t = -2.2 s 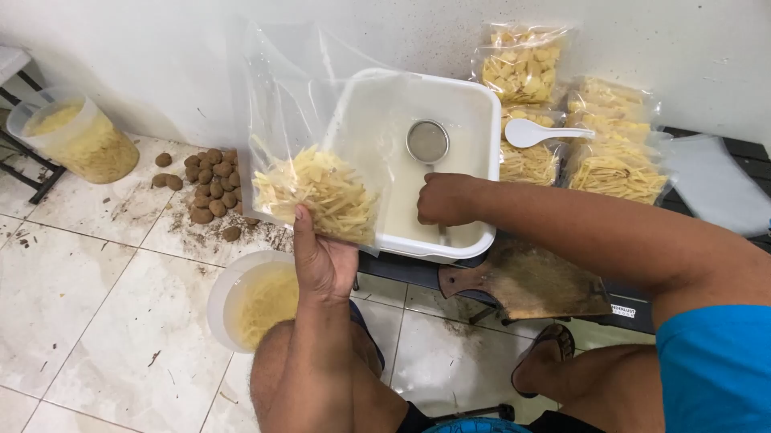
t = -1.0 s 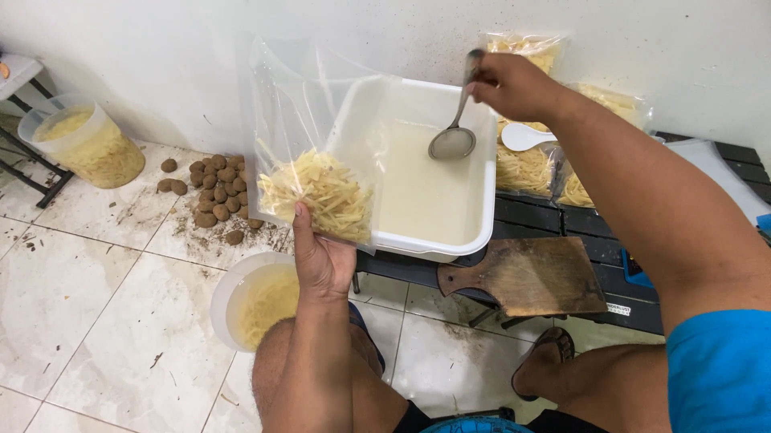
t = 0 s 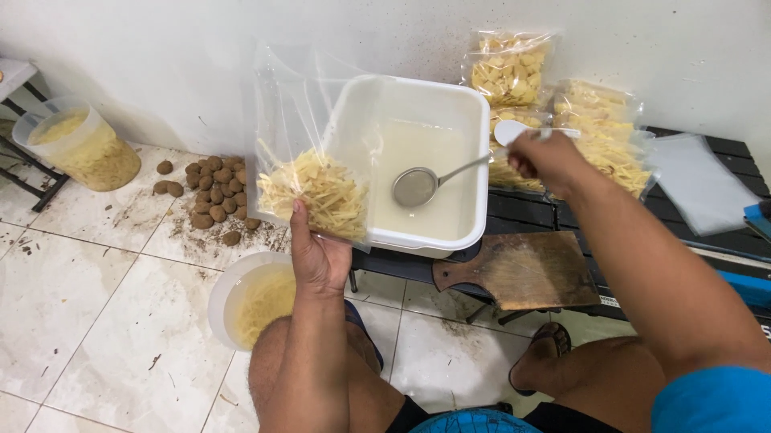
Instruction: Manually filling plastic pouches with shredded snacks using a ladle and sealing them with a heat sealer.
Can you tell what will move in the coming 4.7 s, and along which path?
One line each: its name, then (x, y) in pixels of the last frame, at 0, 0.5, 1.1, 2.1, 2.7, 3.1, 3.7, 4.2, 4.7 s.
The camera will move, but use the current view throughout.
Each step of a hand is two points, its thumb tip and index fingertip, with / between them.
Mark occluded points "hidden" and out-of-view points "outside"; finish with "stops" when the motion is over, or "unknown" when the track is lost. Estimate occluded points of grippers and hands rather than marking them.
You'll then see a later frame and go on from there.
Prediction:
clear plastic pouch of potato strips: (313, 160) (308, 162) (299, 167) (285, 167) (284, 164) (286, 163) (290, 162) (361, 166) (497, 221)
metal strainer ladle: (451, 174) (457, 211) (455, 181) (462, 170) (418, 209) (451, 190) (443, 225) (463, 233) (463, 233)
left hand: (295, 204)/(308, 182) (289, 204)/(303, 183) (282, 209)/(295, 187) (269, 210)/(282, 186) (271, 209)/(280, 185) (272, 208)/(281, 184) (276, 207)/(286, 182) (344, 211)/(355, 187) (431, 264)/(435, 232)
right hand: (513, 144)/(512, 155) (525, 200)/(517, 204) (498, 177)/(483, 203) (505, 170)/(490, 197) (504, 199)/(479, 214) (527, 203)/(502, 207) (513, 200)/(496, 218) (526, 245)/(542, 200) (549, 225)/(536, 223)

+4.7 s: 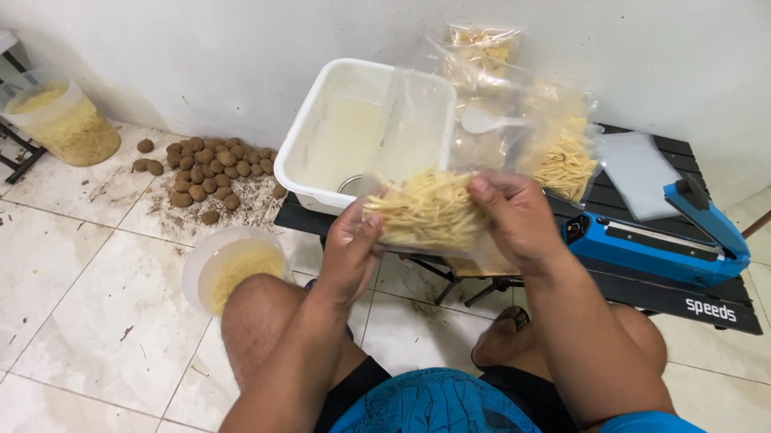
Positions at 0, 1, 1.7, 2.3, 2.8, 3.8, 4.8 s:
clear plastic pouch of potato strips: (434, 180) (504, 218) (527, 160) (522, 101) (507, 91) (503, 93) (493, 90)
left hand: (374, 218)/(382, 194) (418, 224)/(456, 200) (433, 203)/(429, 173) (366, 230)/(368, 224) (362, 249)/(364, 245) (389, 252)/(388, 243) (391, 126)/(388, 100)
right hand: (478, 183)/(468, 182) (603, 213)/(539, 213) (538, 199)/(524, 148) (525, 124)/(519, 103) (514, 106)/(512, 96) (514, 111)/(510, 101) (508, 114)/(507, 91)

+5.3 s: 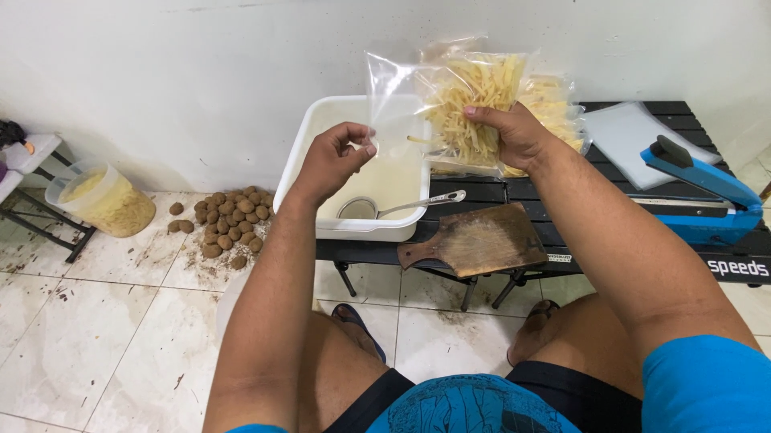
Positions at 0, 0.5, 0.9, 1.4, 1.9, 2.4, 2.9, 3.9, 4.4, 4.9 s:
clear plastic pouch of potato strips: (455, 106) (451, 110) (449, 103) (448, 101) (451, 97) (453, 92) (457, 87) (464, 77) (467, 73) (469, 68)
left hand: (371, 153)/(371, 137) (362, 151)/(362, 148) (333, 174)/(331, 165) (338, 224)/(331, 211) stops
right hand: (474, 118)/(472, 97) (476, 119)/(469, 100) (470, 115)/(466, 94) (463, 114)/(460, 102) (464, 112)/(463, 97) (467, 106)/(466, 90) (470, 96)/(468, 79) (476, 88)/(474, 71) (477, 83)/(476, 67) (482, 75)/(482, 58)

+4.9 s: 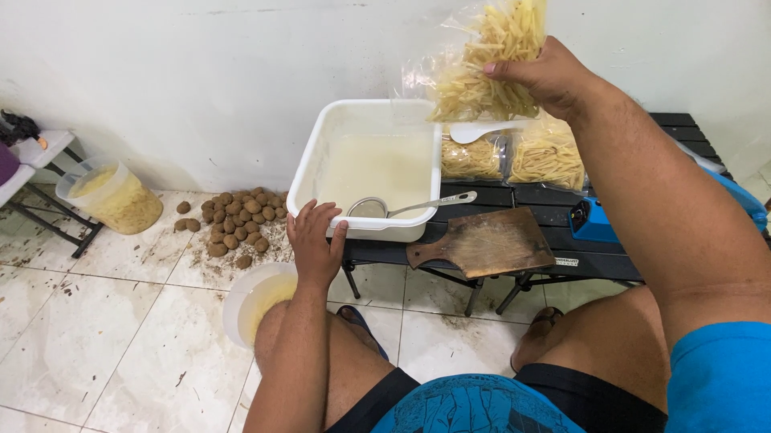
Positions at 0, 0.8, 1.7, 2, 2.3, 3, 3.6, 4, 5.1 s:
clear plastic pouch of potato strips: (479, 67) (482, 59) (474, 62) (472, 61) (481, 60) (491, 140) (448, 235) (452, 236) (236, 210)
left hand: (345, 222)/(340, 213) (345, 222)/(340, 212) (346, 222)/(340, 212) (346, 221)/(341, 213) (346, 222)/(340, 213) (425, 248)/(404, 209) (415, 225)/(409, 230) (388, 232)/(401, 236) (198, 245)/(224, 225)
right hand: (492, 75)/(492, 58) (495, 62)/(496, 45) (487, 70)/(486, 49) (485, 67)/(484, 48) (498, 76)/(492, 63) (508, 168)/(480, 145) (501, 284)/(472, 250) (484, 290)/(468, 272) (443, 209)/(454, 212)

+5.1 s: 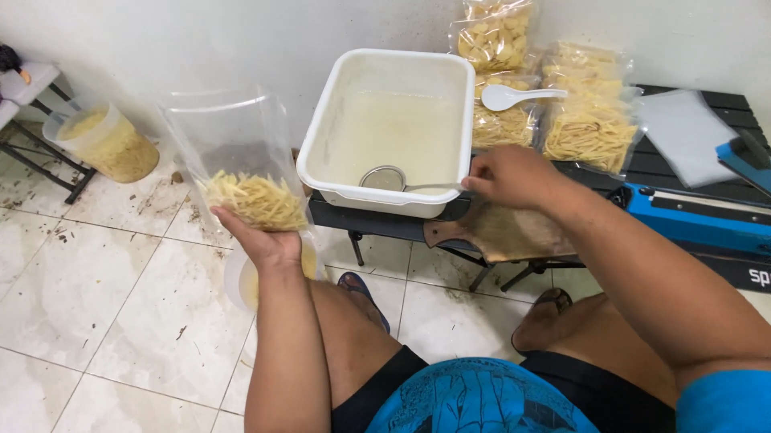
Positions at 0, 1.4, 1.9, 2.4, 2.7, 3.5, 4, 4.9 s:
clear plastic pouch of potato strips: (243, 171) (142, 210) (145, 210) (158, 201) (156, 205) (162, 203) (173, 199) (176, 198)
metal strainer ladle: (422, 186) (307, 248) (302, 261) (301, 268) (300, 273) (309, 271) (299, 288) (313, 276)
left hand: (204, 207)/(229, 186) (126, 251)/(150, 222) (124, 253)/(144, 229) (128, 238)/(149, 213) (132, 241)/(152, 218) (132, 242)/(153, 216) (136, 240)/(160, 216) (141, 241)/(167, 215)
right hand: (468, 183)/(478, 186) (345, 255)/(327, 248) (304, 266)/(310, 266) (307, 281)/(311, 283) (309, 281)/(315, 281) (311, 263)/(314, 266) (307, 279)/(310, 289) (340, 272)/(336, 278)

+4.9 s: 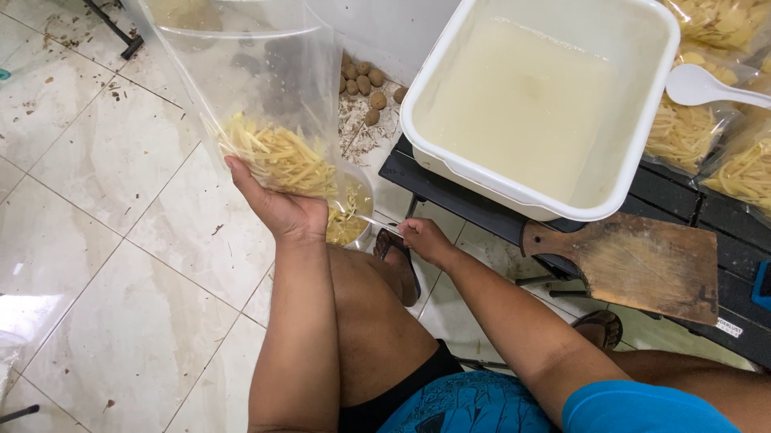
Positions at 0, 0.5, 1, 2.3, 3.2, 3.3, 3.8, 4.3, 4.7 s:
clear plastic pouch of potato strips: (265, 111) (262, 116) (202, 138) (391, 84) stops
metal strainer ladle: (366, 219) (363, 228) (353, 207) (566, 122) (584, 103) (563, 116) (582, 79) (593, 80) (512, 120)
scoop of potato strips: (341, 207) (339, 214) (318, 184) (497, 116) (503, 106) (499, 108) (507, 112) (507, 112) (482, 120)
left hand: (220, 158)/(249, 127) (217, 164)/(243, 130) (173, 192)/(191, 154) (339, 111)/(362, 88) (341, 116)/(361, 92) (341, 116)/(361, 93) (340, 117)/(360, 92) stops
right hand: (404, 231)/(398, 235) (399, 239)/(391, 241) (390, 220)/(380, 222) (628, 153)/(614, 145) (625, 140)/(612, 134) (605, 153)/(592, 142) (637, 126)/(624, 114) (626, 107)/(618, 100) (559, 138)/(543, 131)

